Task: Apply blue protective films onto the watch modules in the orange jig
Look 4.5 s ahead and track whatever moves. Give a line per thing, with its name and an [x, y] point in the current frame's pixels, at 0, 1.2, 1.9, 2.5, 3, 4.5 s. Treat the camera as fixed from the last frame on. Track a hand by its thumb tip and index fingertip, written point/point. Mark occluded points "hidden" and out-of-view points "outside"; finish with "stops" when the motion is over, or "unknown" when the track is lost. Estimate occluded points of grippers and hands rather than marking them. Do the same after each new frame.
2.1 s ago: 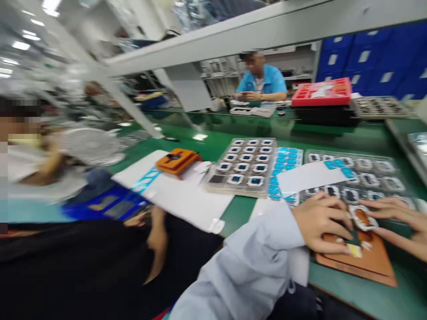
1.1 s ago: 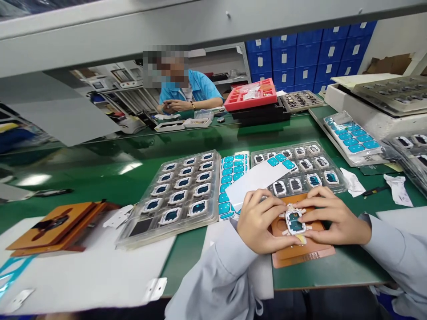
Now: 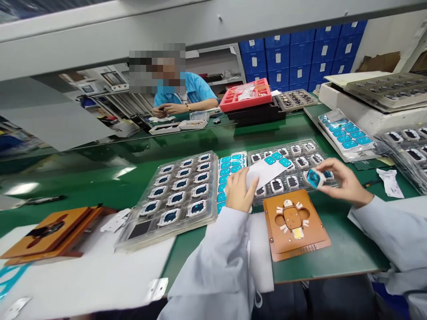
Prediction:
white film backing sheet: [263, 172] [278, 177] [256, 170] [248, 178] stops
white watch case: [315, 179] [293, 181] stops
blue protective film: [270, 160] hidden [291, 218] stops
blue protective film: [285, 163] hidden [274, 165] stops
blue protective film: [276, 156] hidden [268, 153] [267, 159] stops
left hand: [259, 179]/[252, 169] [268, 188]/[277, 175] [252, 186]/[236, 166] [288, 219]/[289, 213] [297, 242]/[297, 223] [294, 235]/[295, 222]
right hand: [316, 189]/[315, 172] [309, 175]/[307, 168] [304, 222]/[295, 227] [308, 212]/[296, 217] [303, 184]/[294, 188] [299, 183]/[294, 184]

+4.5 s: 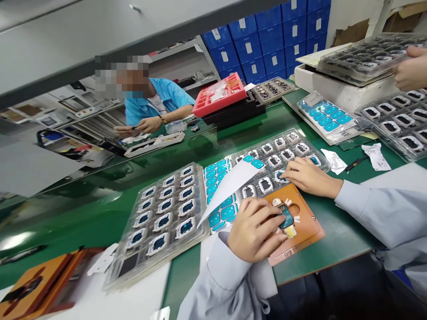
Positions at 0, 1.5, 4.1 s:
white watch case: [302, 148] [303, 147] [286, 206]
blue protective film: [286, 217] [286, 217] [282, 225]
left hand: [286, 235]/[286, 220] [288, 238]/[288, 221] [295, 237]/[288, 220]
right hand: [287, 177]/[282, 178] [304, 156]/[298, 154] [301, 209]/[295, 205]

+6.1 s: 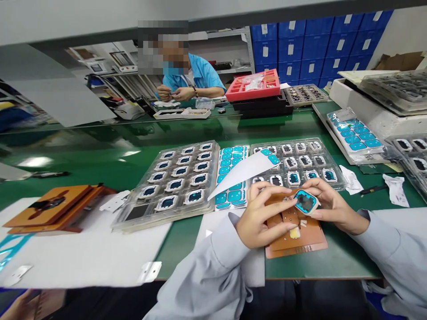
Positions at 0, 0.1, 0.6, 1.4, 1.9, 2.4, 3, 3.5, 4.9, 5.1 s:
white film backing sheet: [245, 170] [245, 170] [251, 167] [256, 163] [267, 168] [280, 172] [268, 162] [264, 160] [265, 179] [259, 176]
white watch case: [305, 202] [306, 200] [302, 209] [320, 159] stops
white watch case: [305, 161] [305, 161] [305, 161] [305, 161] [305, 161] [305, 161] [305, 161] [305, 161] [308, 162] [298, 198]
blue protective film: [305, 202] [306, 200] [302, 209] [316, 173] [322, 158] stops
blue protective film: [274, 159] [274, 159] [274, 159] [276, 159] [285, 170] [301, 180] [302, 189] [290, 217] stops
blue protective film: [266, 152] [266, 152] [266, 152] [270, 155] [284, 155] [301, 164] [284, 149] [277, 145] [286, 161] [286, 161]
left hand: [295, 226]/[297, 204] [291, 220]/[293, 206] [257, 179]/[254, 169] [255, 172]/[249, 167] [259, 180]/[252, 170] [265, 181]/[261, 172] [256, 175]/[248, 166] [251, 174]/[243, 164] [267, 188]/[272, 183] [264, 187]/[269, 178]
right hand: [311, 214]/[303, 190] [309, 215]/[302, 189] [302, 224]/[299, 196] [325, 163]/[319, 158] [311, 176]/[305, 173] [307, 186]/[307, 175] [313, 191]/[308, 194] [302, 229]/[296, 228] [313, 169]/[307, 167] [310, 197]/[301, 194]

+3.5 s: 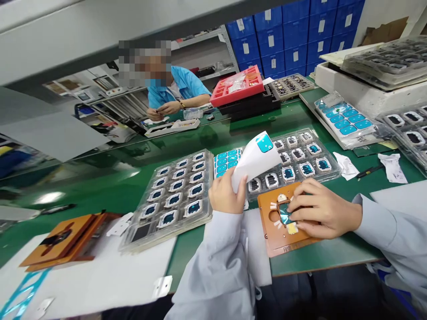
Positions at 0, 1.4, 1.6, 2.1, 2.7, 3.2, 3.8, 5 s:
white film backing sheet: [255, 160] [258, 179] [252, 177] [250, 177] [250, 177] [250, 177] [250, 177] [260, 164]
white watch case: [298, 154] [298, 154] [289, 194] [293, 203] [296, 205] [285, 211] [286, 212] [297, 155]
blue protective film: [286, 213] [286, 213] [286, 213] [286, 213] [288, 214] [285, 211] [286, 212] [296, 164]
blue protective film: [264, 143] [275, 158] [275, 158] [275, 158] [275, 158] [275, 158] [275, 158] [274, 151]
left hand: [243, 176]/[234, 168] [261, 187]/[267, 181] [259, 187]/[264, 177] [271, 208]/[275, 203] [288, 239]/[289, 223] [289, 229]/[277, 199] [291, 232]/[281, 205] [262, 190]/[262, 174]
right hand: [298, 223]/[293, 223] [304, 161]/[297, 160] [301, 191]/[291, 190] [299, 211]/[301, 209] [306, 215]/[303, 203] [293, 222]/[293, 214] [293, 222]/[296, 217] [301, 165]/[296, 157]

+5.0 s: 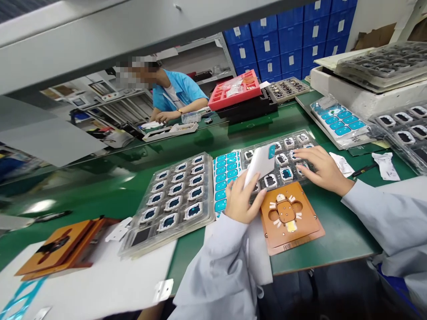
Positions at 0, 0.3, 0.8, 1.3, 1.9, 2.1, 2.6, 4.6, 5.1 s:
white film backing sheet: [259, 165] [273, 177] [277, 176] [275, 169] [247, 168] [246, 172] [247, 176] stops
white watch case: [281, 159] [281, 159] [281, 159] [281, 159] [281, 159] [281, 159] [281, 159] [295, 185] [294, 187]
blue protective film: [272, 152] [277, 156] [286, 163] [298, 171] [291, 210] [289, 216] [286, 211] stops
left hand: [261, 191]/[260, 175] [270, 199]/[275, 185] [267, 196]/[271, 185] [261, 192]/[265, 181] [255, 190]/[252, 183] [258, 187]/[261, 184] [267, 186]/[276, 187] [295, 247]/[295, 217] [292, 229]/[295, 217]
right hand: [299, 165]/[293, 157] [298, 174]/[294, 163] [301, 178]/[297, 176] [305, 175]/[302, 181] [297, 206]/[291, 210] [294, 217]/[289, 217] [296, 204]/[290, 208] [300, 184]/[292, 179] unknown

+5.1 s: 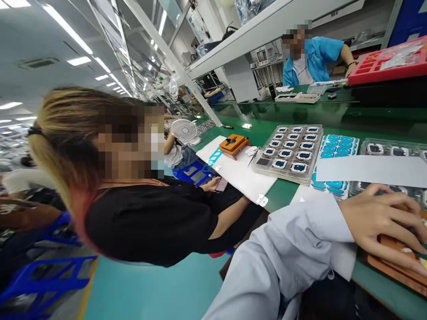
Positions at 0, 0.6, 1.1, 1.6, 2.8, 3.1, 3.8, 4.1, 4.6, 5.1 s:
white watch case: outside outside outside [415, 239] outside outside outside outside outside outside
blue protective film: [424, 242] [425, 244] outside outside outside outside outside outside outside outside
left hand: [419, 264]/[425, 256] [424, 275]/[423, 250] [426, 268]/outside outside/[426, 219] outside outside outside outside outside outside

